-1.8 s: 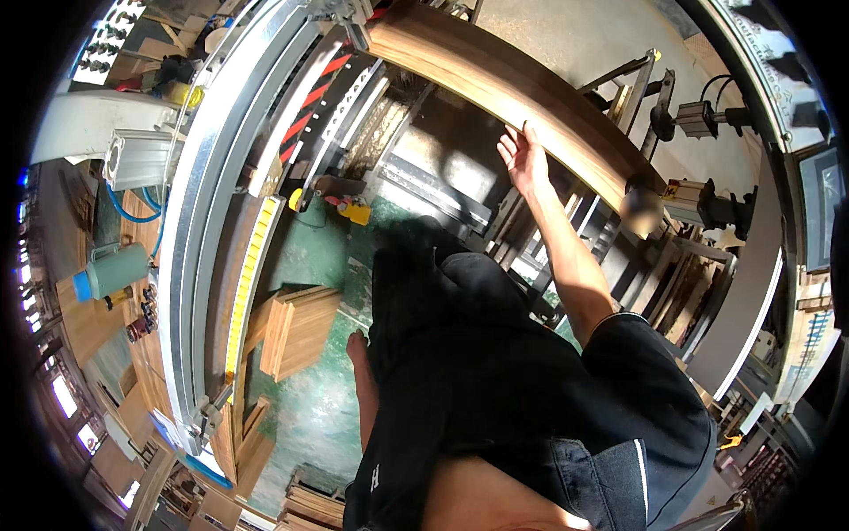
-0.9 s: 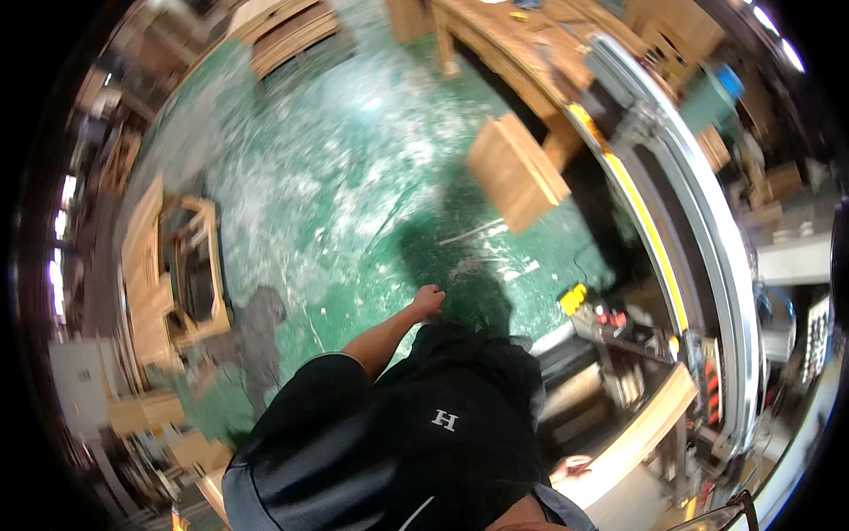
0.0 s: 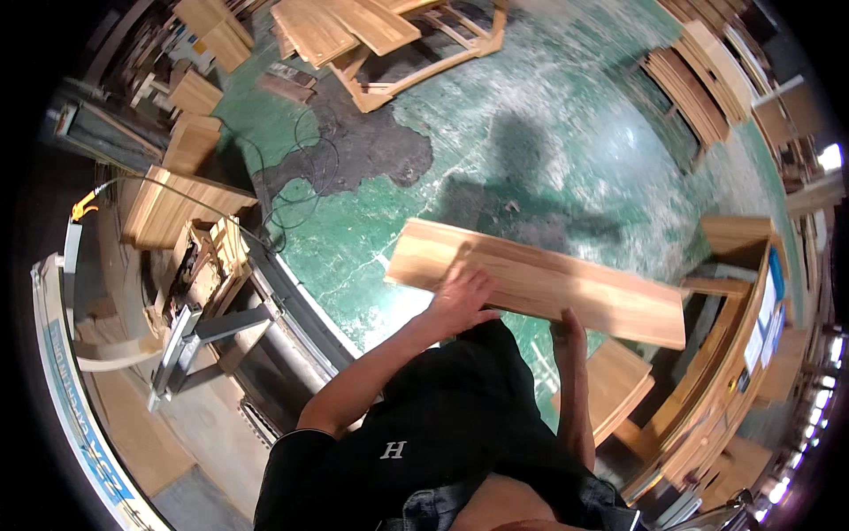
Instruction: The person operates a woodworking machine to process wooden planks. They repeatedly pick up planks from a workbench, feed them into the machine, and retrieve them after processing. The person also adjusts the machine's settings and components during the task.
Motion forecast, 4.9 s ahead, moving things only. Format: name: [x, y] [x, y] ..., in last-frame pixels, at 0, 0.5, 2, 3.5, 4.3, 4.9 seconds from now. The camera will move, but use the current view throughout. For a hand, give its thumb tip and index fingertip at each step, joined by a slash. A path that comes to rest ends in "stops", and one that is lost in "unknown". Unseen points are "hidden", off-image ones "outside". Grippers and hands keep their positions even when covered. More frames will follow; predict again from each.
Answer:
long wooden plank: [537, 281] [407, 48] [315, 42] hidden hidden hidden
long wooden plank: [367, 19] [367, 19] [361, 17] [548, 422] outside outside
left hand: [497, 316]/[491, 285] [372, 177]/[364, 167] [395, 64]/[387, 78] [533, 390]/[520, 394] outside/[460, 521] outside
right hand: [564, 318]/[562, 312] [397, 67]/[402, 78] [417, 55]/[430, 57] [505, 442]/[485, 438] outside outside

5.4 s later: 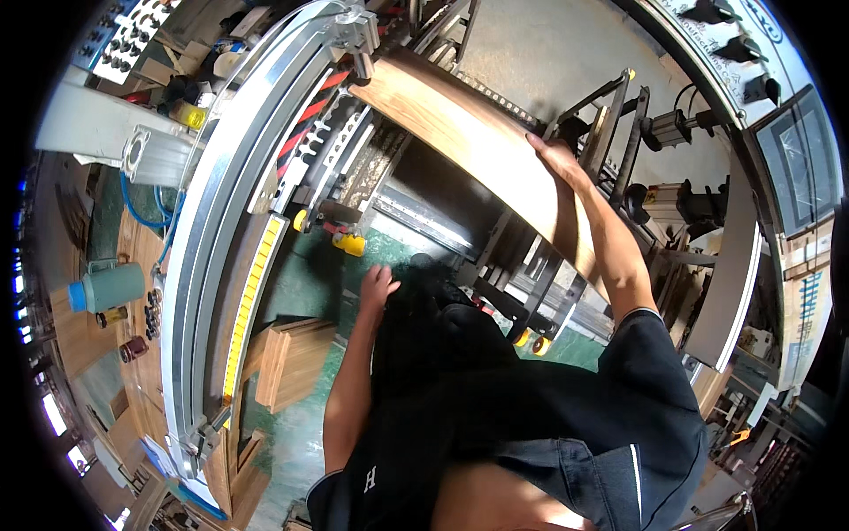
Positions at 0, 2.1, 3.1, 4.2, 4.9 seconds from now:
long wooden plank: [494, 153] [505, 125] [503, 120] stops
left hand: [389, 269]/[390, 270] [349, 361]/[348, 369] [361, 364]/[358, 368] [365, 360]/[364, 365] [366, 372]/[364, 374]
right hand: [532, 138]/[539, 153] [534, 99]/[540, 107] [545, 96]/[549, 114] [545, 96]/[549, 113] [533, 96]/[538, 104]

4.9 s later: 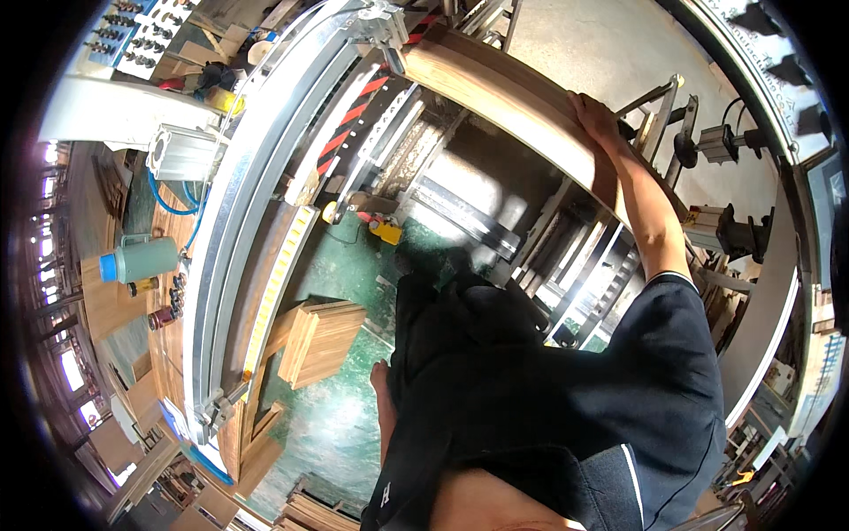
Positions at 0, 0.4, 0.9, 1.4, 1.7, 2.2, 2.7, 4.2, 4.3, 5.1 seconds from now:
long wooden plank: [544, 117] [535, 115] [528, 194] [575, 175] [550, 160] [549, 117] [543, 130] [542, 118] [542, 117] [554, 129]
left hand: [386, 364]/[384, 366] [381, 369]/[378, 373] [365, 347]/[363, 356] [336, 317]/[336, 320] [339, 325]/[341, 326] [351, 326]/[353, 331] [445, 128]/[440, 135] [451, 88]/[446, 95] [450, 88]/[445, 96] [363, 313]/[365, 312]
right hand: [572, 95]/[577, 104] [561, 92]/[569, 106] [561, 167]/[561, 186] [638, 154]/[627, 159] [632, 166]/[626, 158] [611, 166]/[592, 159] [565, 171]/[558, 163] [552, 160]/[542, 159] [552, 159]/[542, 159] [545, 154]/[532, 154]

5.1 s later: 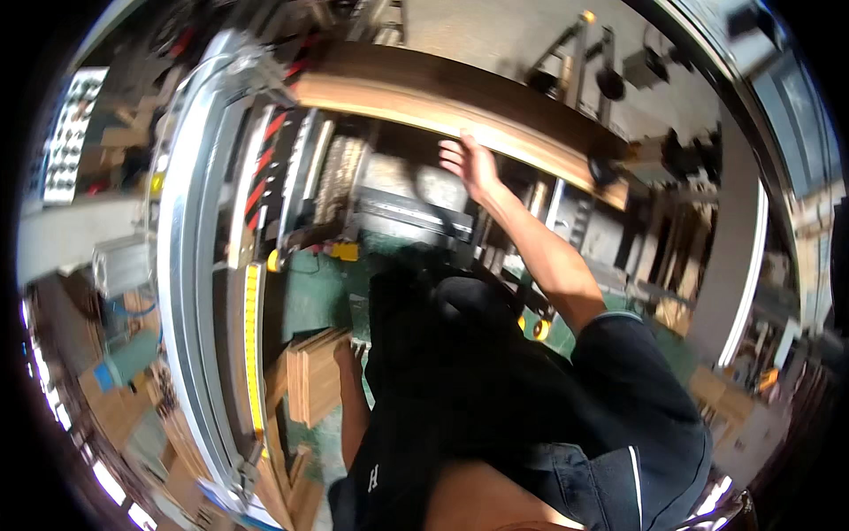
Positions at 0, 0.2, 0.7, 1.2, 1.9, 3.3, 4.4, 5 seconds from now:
long wooden plank: [464, 106] [464, 106] [464, 106] [464, 106] [450, 101] [362, 221] [527, 498] [620, 470]
left hand: [345, 338]/[347, 336] [369, 372]/[367, 373] [348, 349]/[349, 355] [381, 365]/[380, 369] [376, 363]/[381, 369] [467, 396]/[469, 389] [538, 468]/[535, 461] [601, 475]/[592, 473]
right hand: [462, 134]/[451, 138] [456, 131]/[446, 136] [462, 130]/[452, 136] [463, 130]/[453, 134] [456, 144]/[455, 113] [358, 245]/[338, 242] [501, 501]/[497, 495] [613, 481]/[608, 476]

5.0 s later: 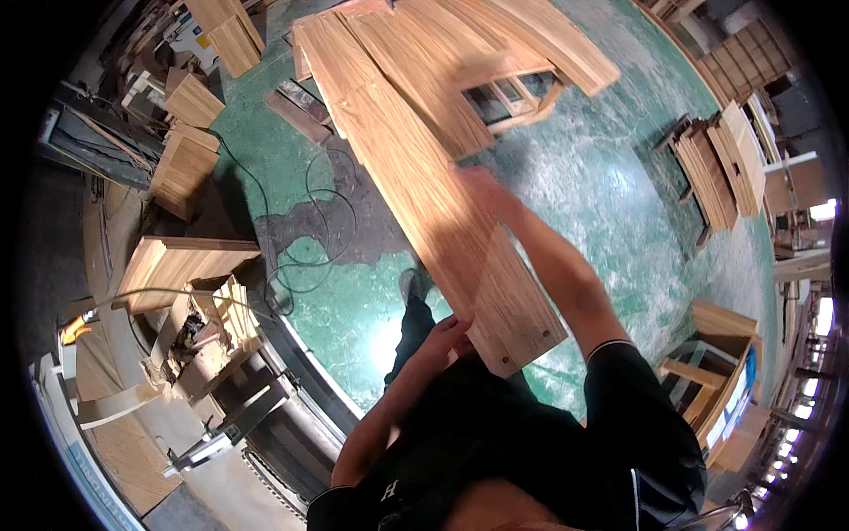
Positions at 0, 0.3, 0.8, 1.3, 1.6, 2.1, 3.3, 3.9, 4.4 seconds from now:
long wooden plank: [422, 206] [386, 135] [356, 84] [356, 84] [356, 84] [356, 84] hidden hidden hidden
long wooden plank: [422, 86] [422, 86] [410, 88] [436, 112] [487, 189] [531, 358] outside outside outside
left hand: [468, 316]/[478, 315] [411, 222]/[418, 229] [388, 248]/[375, 254] [422, 219]/[423, 227] [453, 183]/[464, 192] [523, 312]/[526, 322] [527, 528]/[525, 525] [533, 498]/[535, 499] outside
right hand: [454, 168]/[453, 179] [457, 141]/[465, 143] [461, 134]/[470, 142] [504, 177]/[509, 191] [568, 291]/[571, 312] [482, 480]/[471, 485] outside outside outside

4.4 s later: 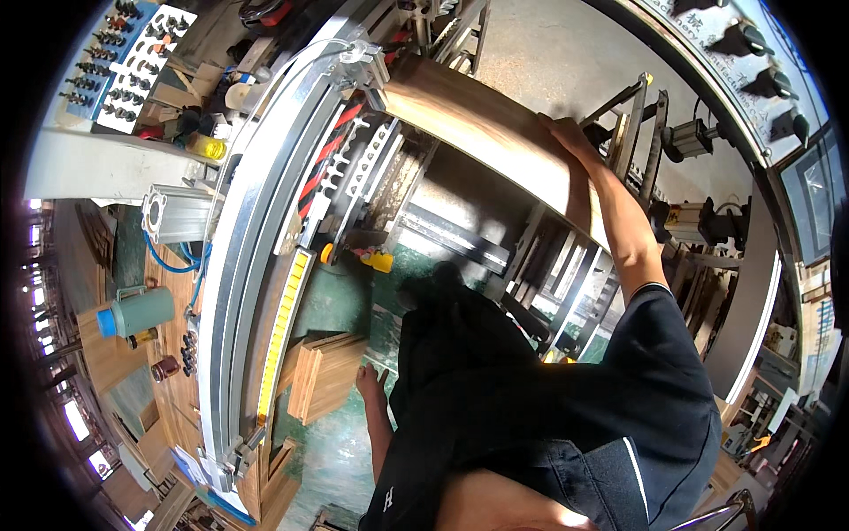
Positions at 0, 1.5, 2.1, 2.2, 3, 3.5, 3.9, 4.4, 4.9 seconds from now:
left hand: [370, 365]/[370, 373] [384, 372]/[384, 378] [389, 373]/[384, 373] [390, 373]/[385, 373] [387, 368]/[390, 377] [395, 375]/[392, 377] [395, 375]/[394, 378] [397, 377]/[395, 381] [397, 388]/[396, 389]
right hand: [540, 118]/[549, 136] [540, 106]/[550, 122] [544, 104]/[552, 121] [542, 103]/[551, 121] [542, 103]/[551, 122] [540, 102]/[548, 120] stops

